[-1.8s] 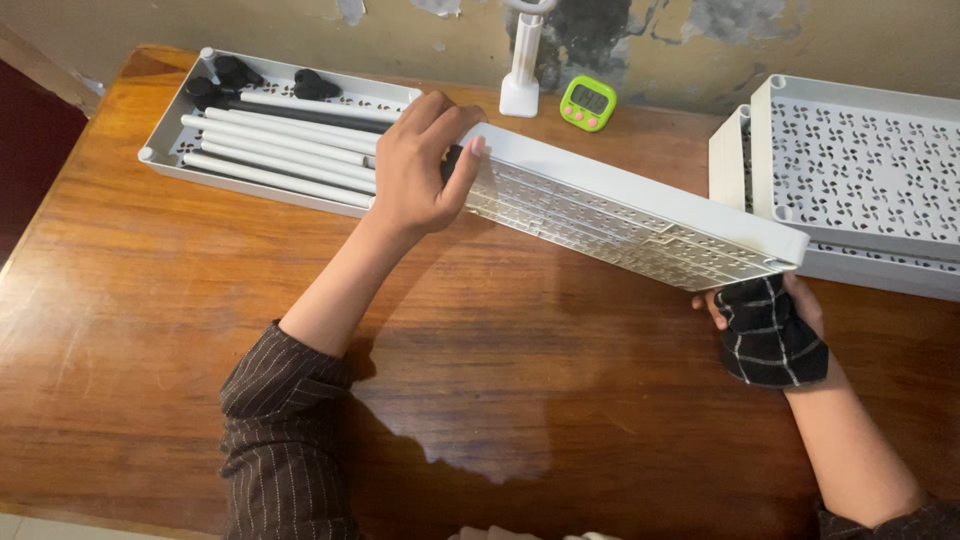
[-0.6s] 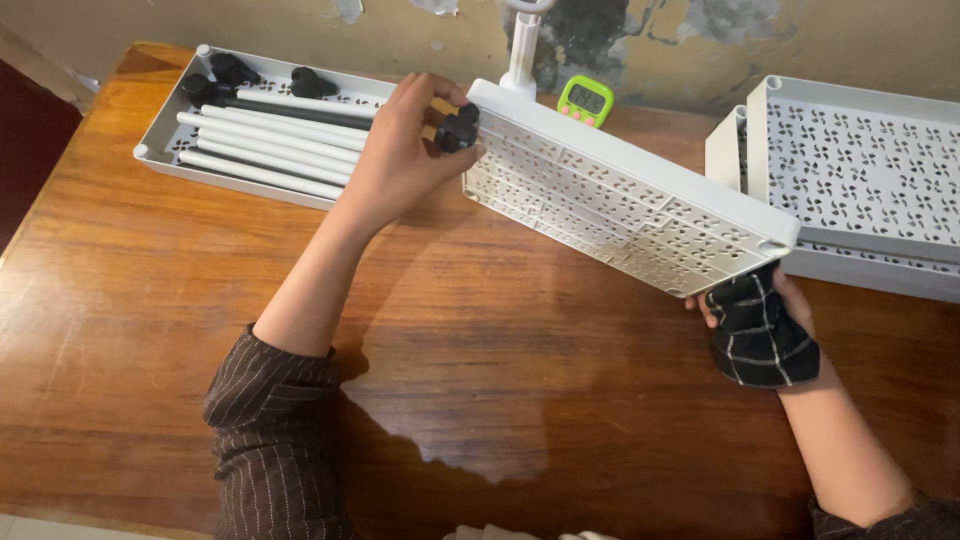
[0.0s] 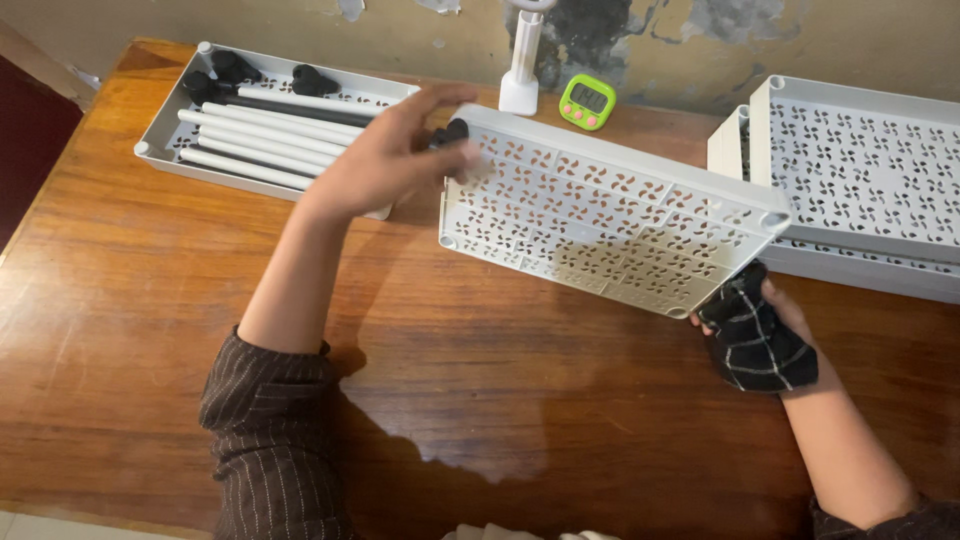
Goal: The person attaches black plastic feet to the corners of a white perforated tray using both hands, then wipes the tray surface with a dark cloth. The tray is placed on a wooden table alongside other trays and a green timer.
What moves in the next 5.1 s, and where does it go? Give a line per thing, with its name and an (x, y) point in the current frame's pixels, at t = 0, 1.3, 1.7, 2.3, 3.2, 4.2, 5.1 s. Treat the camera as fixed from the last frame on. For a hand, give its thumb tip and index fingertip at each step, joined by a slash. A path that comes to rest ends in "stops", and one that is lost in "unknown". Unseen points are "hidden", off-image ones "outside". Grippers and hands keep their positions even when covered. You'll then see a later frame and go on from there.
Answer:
white perforated tray: (603, 214) (610, 209) (618, 204) (621, 207) (610, 207) (613, 199) (617, 191)
black caster wheel: (449, 137) (439, 165) (450, 156) (453, 162) (439, 159) (431, 130) (449, 116)
black caster wheel: (310, 79) (310, 79) (310, 79) (331, 74) (379, 144) hidden (444, 176)
black checked cloth: (758, 336) (745, 343) (746, 342) (742, 339) (740, 339) (731, 344) (733, 344)
left hand: (472, 155)/(468, 98) (405, 130)/(419, 77) (260, 87)/(228, 56) (343, 96)/(317, 54) (408, 96)/(408, 99) (463, 150)/(414, 120) (446, 194)/(447, 167)
right hand: (765, 284)/(708, 258) (743, 292)/(701, 253) (745, 288)/(704, 251) (746, 290)/(704, 260) (739, 287)/(711, 249) (729, 294)/(690, 265) (732, 293)/(693, 261)

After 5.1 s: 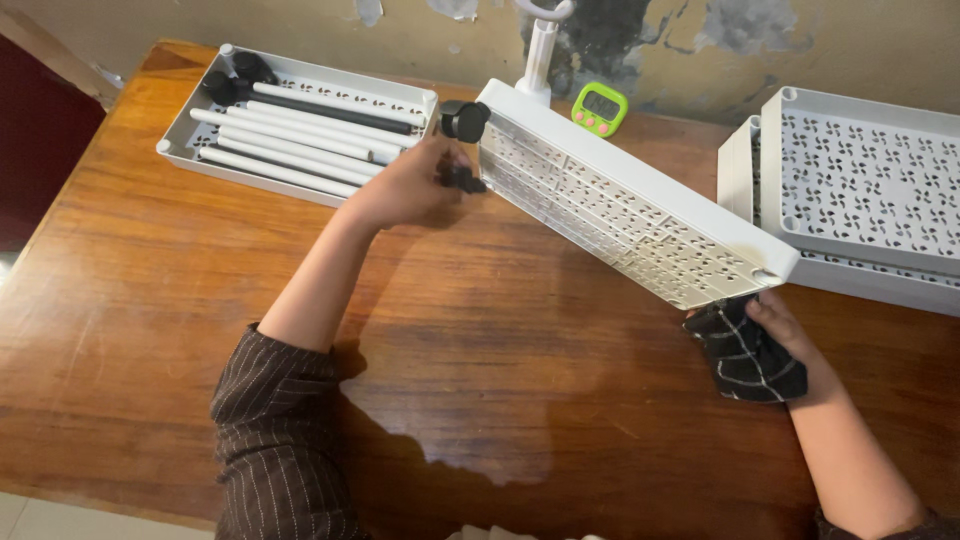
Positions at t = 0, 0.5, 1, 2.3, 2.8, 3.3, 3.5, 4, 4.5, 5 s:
white perforated tray: (630, 198) (636, 191) (637, 192) (648, 195) (652, 200) (656, 181) (657, 182) (645, 180) (636, 177) (618, 196)
black caster wheel: (465, 121) (480, 97) (487, 90) (484, 123) (486, 135) (526, 65) (529, 67) (515, 60) (516, 54) (529, 39)
black caster wheel: (462, 179) (475, 179) (488, 185) (479, 205) (474, 204) (480, 197) (483, 199) (481, 194) (478, 189) (459, 185)
black checked cloth: (746, 353) (748, 352) (745, 349) (774, 338) (779, 346) (782, 335) (782, 334) (768, 336) (759, 336) (752, 345)
left hand: (460, 197)/(462, 171) (478, 187)/(458, 163) (499, 208)/(494, 134) (479, 239)/(500, 166) (481, 241)/(498, 173) (495, 154)/(497, 170) (487, 157)/(497, 166) (490, 157)/(493, 160) (476, 146)/(475, 163) (475, 138)/(486, 141)
right hand: (745, 301)/(706, 269) (750, 298)/(716, 260) (747, 297)/(707, 260) (788, 267)/(729, 262) (778, 267)/(736, 295) (756, 245)/(731, 278) (765, 247)/(732, 279) (745, 268)/(729, 296) (731, 273)/(709, 279) (751, 286)/(710, 296)

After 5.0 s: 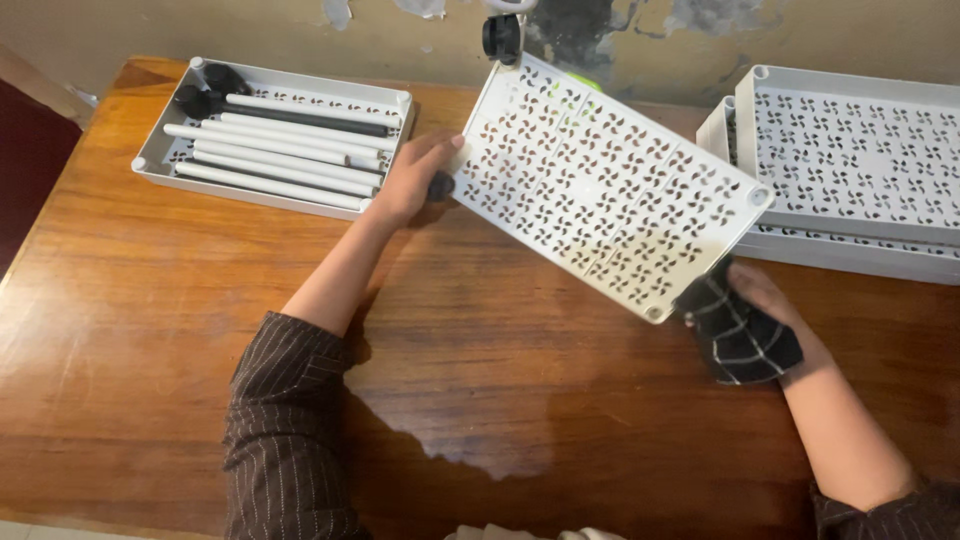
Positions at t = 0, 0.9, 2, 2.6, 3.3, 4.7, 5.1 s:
white perforated tray: (600, 189) (564, 246) (561, 244) (566, 243) (556, 238) (567, 241) (572, 243)
black caster wheel: (502, 37) (493, 126) (518, 114) stops
black caster wheel: (439, 186) (417, 220) (439, 185) (431, 182) (421, 179) (432, 186) (439, 189)
black checked cloth: (739, 330) (742, 367) (708, 375) (707, 375) (704, 372) (710, 376) (713, 376)
left hand: (455, 139)/(467, 141) (463, 190)/(445, 218) (444, 213)/(441, 190) (438, 194)/(450, 177) (433, 198)/(416, 185) (441, 195)/(446, 184) (430, 182)/(448, 175)
right hand: (735, 271)/(697, 284) (696, 310)/(684, 310) (648, 336)/(636, 341) (646, 335)/(633, 340) (647, 326)/(642, 323) (653, 337)/(629, 294) (658, 336)/(635, 298)

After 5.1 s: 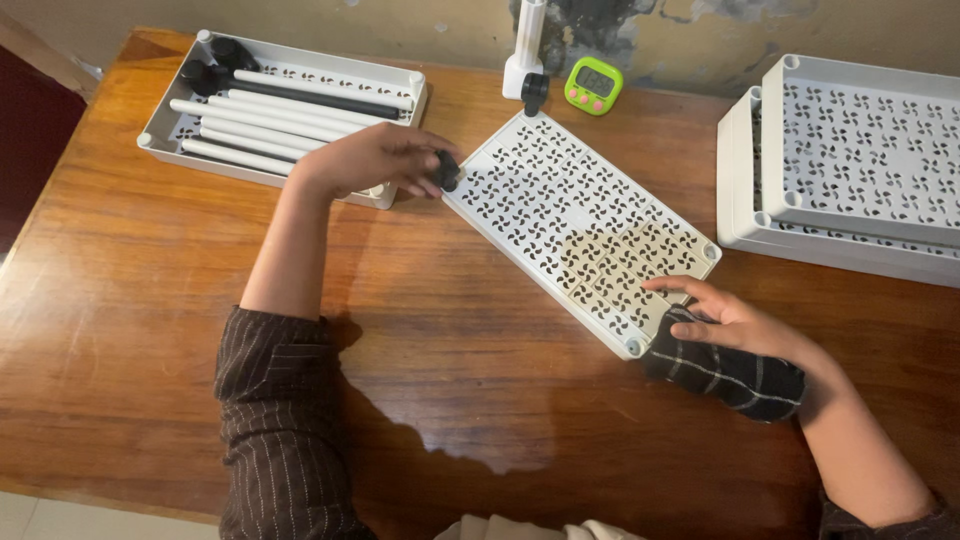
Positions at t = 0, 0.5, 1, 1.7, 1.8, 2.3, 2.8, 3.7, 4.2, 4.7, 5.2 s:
black caster wheel: (199, 78) (199, 78) (199, 78) (199, 78) (199, 78) (199, 78) (199, 78) (208, 74) (207, 52) (687, 220) (753, 233)
left hand: (435, 162)/(453, 155) (430, 171)/(438, 173) (439, 166)/(439, 173) (480, 186)/(428, 146) (474, 183)/(434, 163) (481, 200)/(455, 159) (295, 88)/(258, 59) (207, 79)/(195, 69) (229, 64)/(198, 25) (651, 256)/(692, 208) (707, 248)/(758, 224)

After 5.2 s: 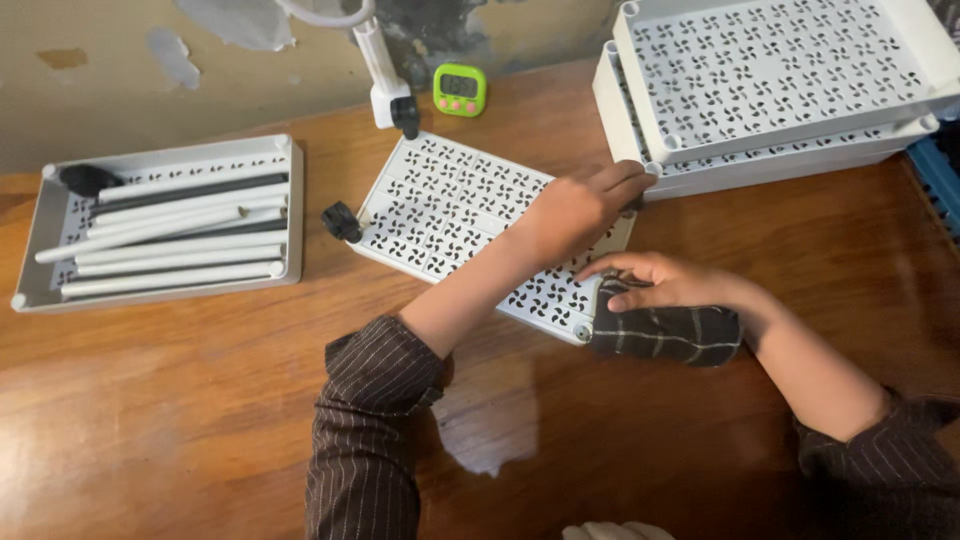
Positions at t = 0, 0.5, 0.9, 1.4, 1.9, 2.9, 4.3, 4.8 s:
left hand: (614, 213)/(650, 177) (610, 223)/(641, 184) (612, 236)/(656, 193) (626, 221)/(644, 195) (615, 215)/(637, 189) (615, 222)/(640, 197) (622, 224)/(648, 199) (635, 231)/(654, 200)

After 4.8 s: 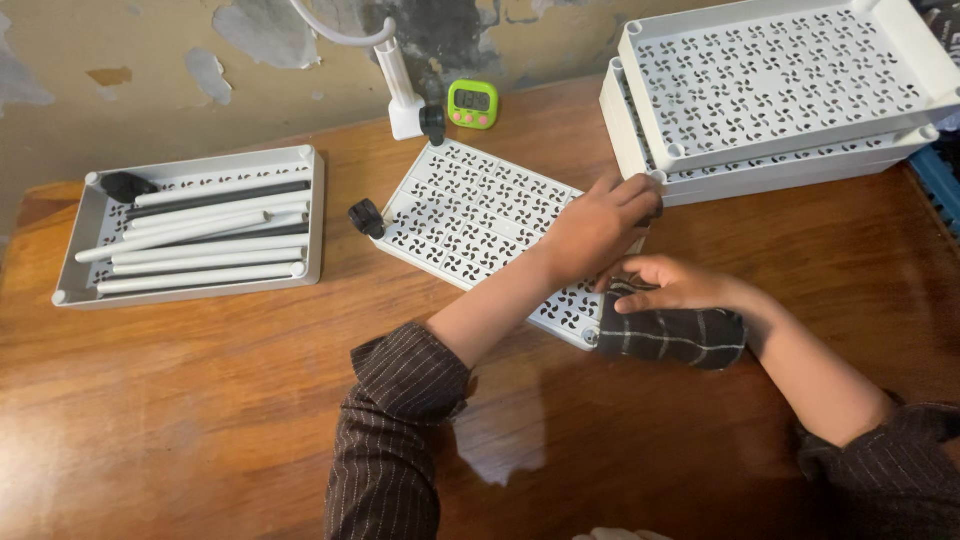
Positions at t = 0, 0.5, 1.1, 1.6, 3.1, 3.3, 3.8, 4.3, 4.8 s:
black caster wheel: (650, 207) (639, 205) (640, 220) (643, 226) (645, 233) stops
left hand: (639, 237)/(657, 206) (631, 229)/(649, 181) (645, 244)/(649, 199) (644, 240)/(657, 211) (670, 256)/(668, 205) (669, 256)/(663, 232) (668, 256)/(658, 238) (658, 255)/(663, 246) (668, 253)/(665, 225)
right hand: (619, 307)/(597, 290) (617, 309)/(595, 294) (616, 314)/(597, 299) (618, 306)/(602, 288) (623, 307)/(634, 303) (623, 307)/(625, 299) (621, 308)/(623, 307) (620, 308)/(610, 300) (618, 308)/(601, 297)

